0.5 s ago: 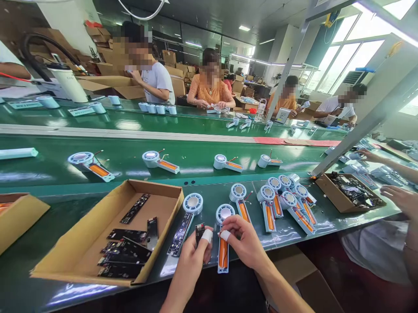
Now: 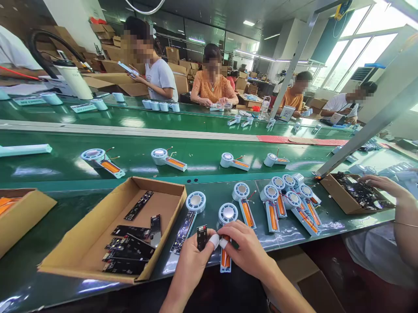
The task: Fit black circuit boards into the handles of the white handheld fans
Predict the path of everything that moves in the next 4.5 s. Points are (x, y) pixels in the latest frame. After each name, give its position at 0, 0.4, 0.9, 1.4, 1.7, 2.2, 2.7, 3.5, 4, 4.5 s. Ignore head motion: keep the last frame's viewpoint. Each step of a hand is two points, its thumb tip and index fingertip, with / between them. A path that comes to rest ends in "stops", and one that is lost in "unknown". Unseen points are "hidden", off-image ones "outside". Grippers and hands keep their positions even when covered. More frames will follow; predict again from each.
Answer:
black circuit board: (202, 239) (202, 242) (211, 238) (213, 238) (211, 239) (214, 237) (213, 247) (204, 241) (203, 246) (202, 251)
left hand: (218, 235)/(217, 239) (211, 238)/(213, 240) (213, 240)/(215, 254) (208, 244)/(216, 247) (206, 242)/(215, 249) (209, 244)/(215, 250) (218, 233)/(216, 254) (204, 242)/(204, 235) (208, 247)/(204, 232) (214, 244)/(218, 242)
right hand: (223, 238)/(215, 237) (225, 234)/(218, 237) (224, 234)/(221, 242) (221, 233)/(219, 244) (222, 231)/(215, 233) (223, 235)/(217, 241) (215, 240)/(211, 229) (236, 232)/(231, 236) (215, 234)/(203, 237) (222, 240)/(212, 242)

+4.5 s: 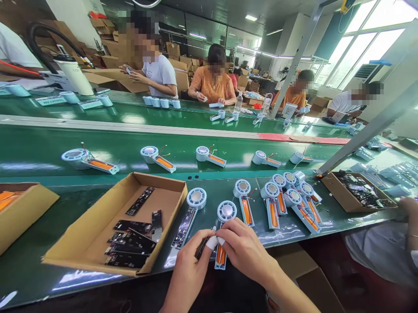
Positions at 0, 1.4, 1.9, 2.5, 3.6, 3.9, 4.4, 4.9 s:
white handheld fan: (224, 232) (225, 231) (226, 232) (226, 233) (226, 233) (224, 233) (223, 234) (225, 241)
black circuit board: (202, 246) (203, 241) (209, 237) (210, 239) (210, 242) (210, 241) (215, 241) (252, 258)
left hand: (215, 239)/(219, 238) (209, 240)/(215, 231) (208, 241)/(211, 224) (197, 255)/(222, 238) (210, 243)/(218, 233) (208, 244)/(218, 233) (211, 242)/(224, 232) (234, 237)/(234, 232)
right hand: (223, 236)/(213, 238) (224, 231)/(212, 230) (235, 230)/(224, 227) (224, 226)/(223, 223) (225, 233)/(217, 235) (222, 232)/(214, 231) (222, 229)/(218, 232) (235, 242)/(235, 238)

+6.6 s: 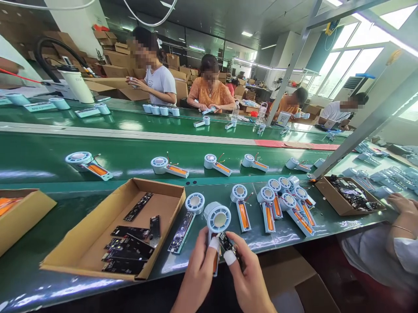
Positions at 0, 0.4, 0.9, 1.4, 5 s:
white handheld fan: (215, 237) (211, 230) (211, 228) (217, 219) hidden
black circuit board: (229, 250) (215, 242) (215, 242) (220, 230) hidden
left hand: (209, 241)/(210, 228) (211, 234)/(208, 222) (213, 226)/(216, 218) (210, 224)/(213, 219) (199, 229)/(201, 212)
right hand: (229, 254)/(226, 235) (222, 261)/(213, 228) (213, 260)/(218, 218) (219, 244)/(217, 218) (210, 230)/(220, 214)

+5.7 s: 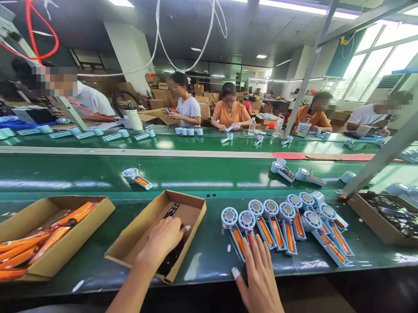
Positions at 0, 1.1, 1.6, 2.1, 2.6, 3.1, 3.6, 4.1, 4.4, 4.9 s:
white handheld fan: (236, 233) (229, 249) (228, 250) (227, 251) (228, 252) (228, 252) (228, 252) (225, 255) (226, 254) (222, 254)
black circuit board: hidden (206, 261) (209, 258) (211, 257) (212, 257) (213, 258) (214, 257) (208, 257) (205, 259) (205, 261)
left hand: (181, 226)/(178, 234) (217, 255)/(217, 258) (220, 249)/(221, 253) unknown
right hand: (242, 264)/(243, 237) (231, 243)/(224, 238) (228, 251)/(222, 249) (224, 250)/(220, 257) (223, 253)/(222, 262) (223, 254)/(221, 260) (224, 250)/(216, 253) (240, 250)/(231, 249) (243, 267)/(225, 267) (229, 250)/(215, 257)

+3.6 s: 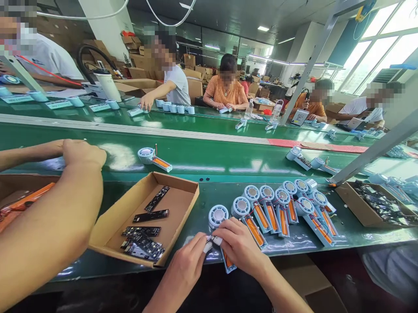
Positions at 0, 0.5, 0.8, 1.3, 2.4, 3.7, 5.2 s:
black circuit board: (208, 241) (202, 241) (199, 242) (199, 245) (202, 245) (198, 242) (198, 250)
left hand: (202, 246)/(213, 251) (200, 250)/(206, 235) (197, 246)/(199, 231) (199, 249)/(205, 238) (204, 246)/(204, 231) (196, 245)/(205, 226) (202, 248)/(213, 241)
right hand: (219, 235)/(211, 238) (237, 234)/(227, 233) (238, 250)/(221, 251) (225, 235)/(211, 241) (219, 236)/(212, 238) (232, 238)/(223, 226) (213, 238)/(207, 241)

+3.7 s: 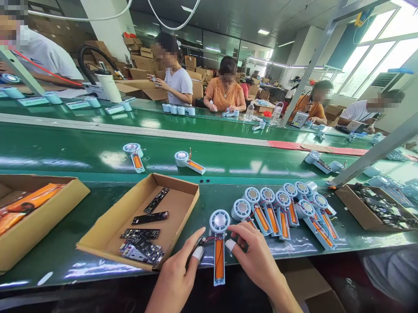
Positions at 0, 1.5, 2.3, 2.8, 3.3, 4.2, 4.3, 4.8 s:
white handheld fan: (219, 243) (219, 244) (220, 248) (212, 243) (211, 248) (211, 242) (213, 238) (209, 231)
black circuit board: (197, 246) (195, 258) (234, 272) (241, 244) (218, 265) (224, 258) (226, 253) (212, 243)
left hand: (196, 249)/(205, 229) (202, 252)/(213, 245) (224, 253)/(222, 242) (215, 241)/(213, 235) (207, 242)/(213, 233) (210, 241)/(212, 231) (208, 239)/(211, 227) (209, 233)/(210, 225)
right hand: (232, 242)/(223, 229) (213, 242)/(207, 245) (219, 249)/(219, 253) (235, 241)/(230, 231) (213, 264)/(223, 282) (225, 263)/(223, 239) (227, 259)/(222, 233) (220, 262)/(212, 228)

